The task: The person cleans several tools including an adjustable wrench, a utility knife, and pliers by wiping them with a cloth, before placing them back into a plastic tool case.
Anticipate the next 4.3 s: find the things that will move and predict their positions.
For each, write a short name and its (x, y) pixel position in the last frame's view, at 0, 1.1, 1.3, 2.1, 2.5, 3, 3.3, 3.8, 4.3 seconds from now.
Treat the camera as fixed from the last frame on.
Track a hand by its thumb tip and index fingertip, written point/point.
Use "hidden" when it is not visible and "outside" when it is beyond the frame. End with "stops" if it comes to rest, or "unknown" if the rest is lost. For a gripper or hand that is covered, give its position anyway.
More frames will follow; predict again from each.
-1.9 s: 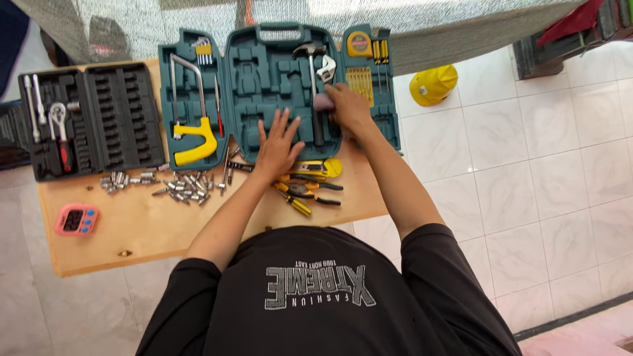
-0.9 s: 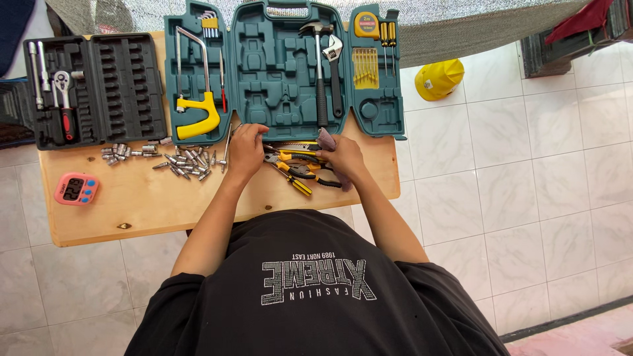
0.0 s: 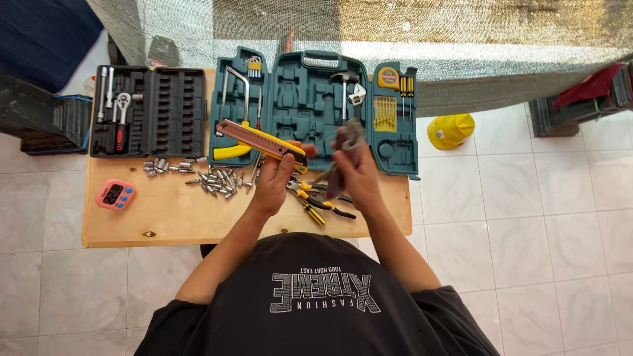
purple-gray cloth: (346, 148) (328, 174) (329, 176) (333, 179) (332, 177) (338, 161) (322, 151) (328, 128) (282, 169)
yellow utility knife: (263, 143) (281, 132) (283, 134) (294, 141) (289, 137) (286, 135) (290, 137) (309, 163) (308, 140)
left hand: (290, 156)/(303, 146) (296, 168)/(296, 137) (293, 166)/(299, 146) (297, 169)/(310, 161) (300, 171)/(296, 145) (301, 176)/(294, 140) (301, 176)/(297, 144) (313, 193)/(314, 155) (303, 176)/(292, 135)
right hand: (336, 155)/(341, 132) (324, 167)/(324, 152) (324, 169)/(325, 154) (330, 174)/(331, 160) (327, 174)/(327, 160) (335, 159)/(342, 147) (319, 165)/(324, 152) (332, 129)/(334, 114) (301, 168)/(298, 157)

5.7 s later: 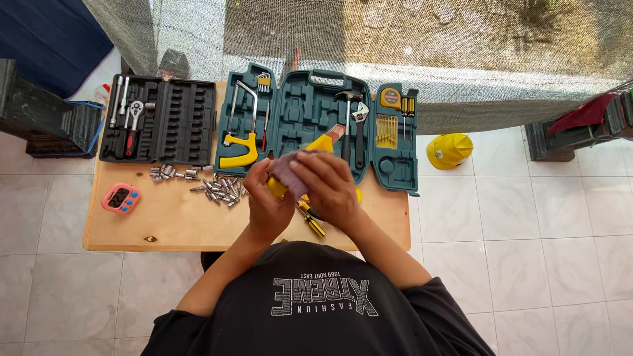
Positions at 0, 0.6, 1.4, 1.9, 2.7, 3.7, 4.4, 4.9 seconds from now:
purple-gray cloth: (289, 173) (344, 154) (303, 170) (319, 140) (294, 180) (314, 148) (279, 175) (289, 188)
yellow utility knife: (310, 155) (270, 136) (307, 140) (303, 162) (278, 139) (306, 171) (267, 138) (254, 146)
left hand: (295, 182)/(264, 163) (272, 160)/(279, 155) (291, 179)/(308, 163) (294, 178)/(312, 168) (259, 163)/(280, 146) (295, 188)/(314, 169) (272, 175)/(282, 148) (267, 171)/(267, 147)
right hand: (301, 180)/(292, 165) (354, 155)/(356, 142) (312, 175)/(307, 159) (316, 146)/(323, 132) (285, 192)/(289, 170) (312, 163)/(315, 135) (282, 186)/(283, 152) (291, 186)/(290, 172)

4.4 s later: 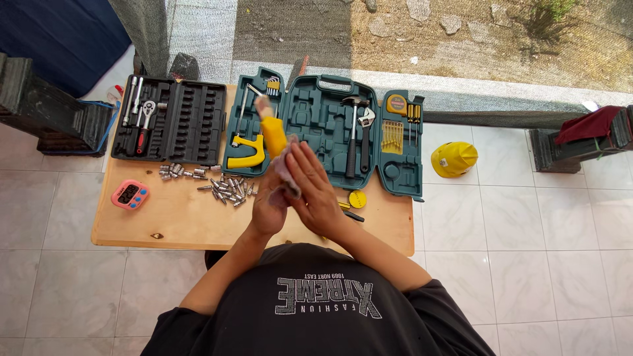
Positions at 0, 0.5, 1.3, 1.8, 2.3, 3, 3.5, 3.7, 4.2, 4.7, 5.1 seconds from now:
purple-gray cloth: (286, 176) (295, 189) (313, 197) (339, 173) (355, 157) (355, 145) (320, 175) (308, 185) (320, 178) (315, 193) (324, 201)
yellow utility knife: (275, 140) (262, 147) (296, 147) (320, 167) (321, 167) (328, 175) (309, 146) (293, 143) (304, 151) (302, 147) (311, 155)
left hand: (279, 176)/(289, 150) (274, 172)/(275, 149) (294, 176)/(302, 157) (328, 196)/(317, 160) (327, 193)/(318, 162) (325, 197)/(322, 164) (302, 168)/(301, 150) (287, 165)/(290, 147) (304, 174)/(306, 155) (296, 167)/(299, 147) (317, 173)/(310, 153)
right hand: (288, 187)/(290, 154) (297, 188)/(297, 173) (307, 192)/(311, 178) (329, 174)/(330, 166) (360, 167)/(366, 151) (353, 148)/(354, 139) (320, 172)/(320, 160) (305, 188)/(304, 174) (312, 182)/(314, 167) (308, 189)/(307, 183) (323, 185)/(319, 183)

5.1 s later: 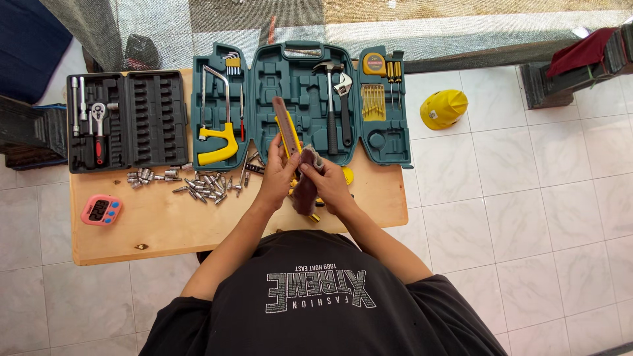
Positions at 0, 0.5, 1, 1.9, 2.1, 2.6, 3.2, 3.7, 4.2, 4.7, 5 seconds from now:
purple-gray cloth: (308, 181) (315, 172) (317, 170) (338, 131) (347, 125) (312, 179) (322, 181) (338, 156) (321, 153) (322, 162) (329, 163)
yellow utility knife: (288, 133) (305, 126) (302, 121) (324, 149) (328, 149) (301, 125) (312, 130) (335, 104) (318, 99) stops
left hand: (296, 153)/(287, 131) (301, 155)/(299, 136) (304, 159)/(299, 134) (313, 175)/(318, 147) (314, 178)/(320, 151) (297, 158)/(292, 133) (305, 160)/(302, 137) (303, 160)/(297, 137) (308, 161)/(301, 138) (308, 158)/(302, 134) (309, 158)/(306, 133)
right hand: (305, 165)/(301, 163) (308, 161)/(308, 158) (310, 160)/(310, 157) (333, 130)/(336, 118) (348, 115)/(351, 104) (305, 166)/(310, 155) (315, 165)/(317, 155) (334, 130)/(338, 124) (315, 121)/(322, 120) (316, 123)/(320, 111) (316, 126)/(313, 110)

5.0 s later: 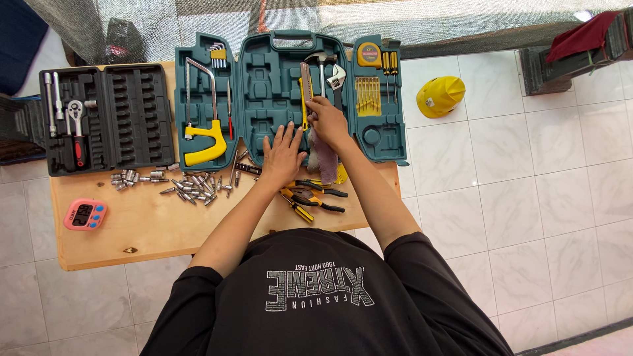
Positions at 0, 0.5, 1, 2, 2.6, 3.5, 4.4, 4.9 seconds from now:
purple-gray cloth: (324, 156) (319, 157) (317, 155) (321, 158) (328, 157) (308, 130) (411, 152) (373, 135)
yellow utility knife: (306, 96) (308, 94) (308, 93) (310, 95) (317, 107) stops
tape roll with yellow label: (340, 174) (340, 174) (340, 174) (340, 174) (340, 174) (340, 174) (343, 156) (344, 145)
left hand: (304, 152)/(300, 126) (304, 152)/(299, 126) (305, 151)/(300, 125) (306, 153)/(302, 127) (304, 151)/(300, 124) (306, 134)/(308, 128) (339, 176)/(353, 168) (344, 162)/(343, 127)
right hand: (310, 117)/(307, 101) (302, 111)/(308, 92) (303, 109)/(308, 97) (309, 112)/(303, 97) (321, 114)/(315, 101) (322, 120)/(350, 82) (446, 142)/(438, 128) (375, 153)/(372, 141)

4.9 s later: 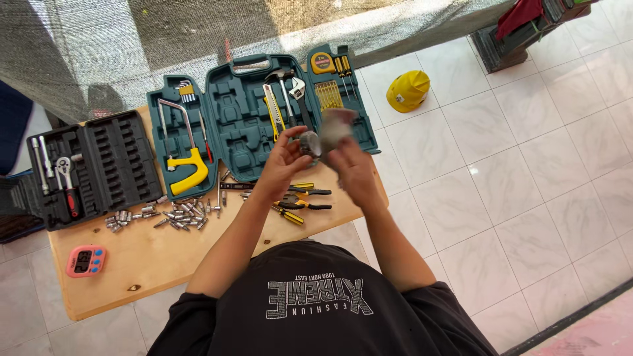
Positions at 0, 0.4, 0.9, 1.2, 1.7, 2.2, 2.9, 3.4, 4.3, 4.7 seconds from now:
purple-gray cloth: (337, 132) (290, 161) (296, 177) (303, 156) (250, 144) (278, 157) (283, 160) (291, 143) (281, 162) (277, 158)
tape roll with yellow label: (310, 144) (279, 161) (271, 169) (281, 158) (270, 155) (260, 151) (263, 152) (265, 165) (281, 174) (272, 173)
left hand: (313, 160)/(307, 129) (272, 165)/(279, 144) (280, 186)/(269, 154) (266, 170)/(267, 156) (262, 172)/(259, 155) (253, 162)/(248, 140) (262, 168)/(255, 141) (247, 179)/(260, 151) (276, 189)/(274, 154) (274, 187)/(269, 146)
right hand: (342, 148)/(338, 138) (290, 183)/(289, 168) (298, 169)/(290, 155) (306, 146)/(297, 137) (265, 176)/(253, 148) (289, 152)/(283, 130) (288, 168)/(290, 143) (310, 149)/(314, 131) (298, 161)/(293, 149) (292, 162)/(290, 151)

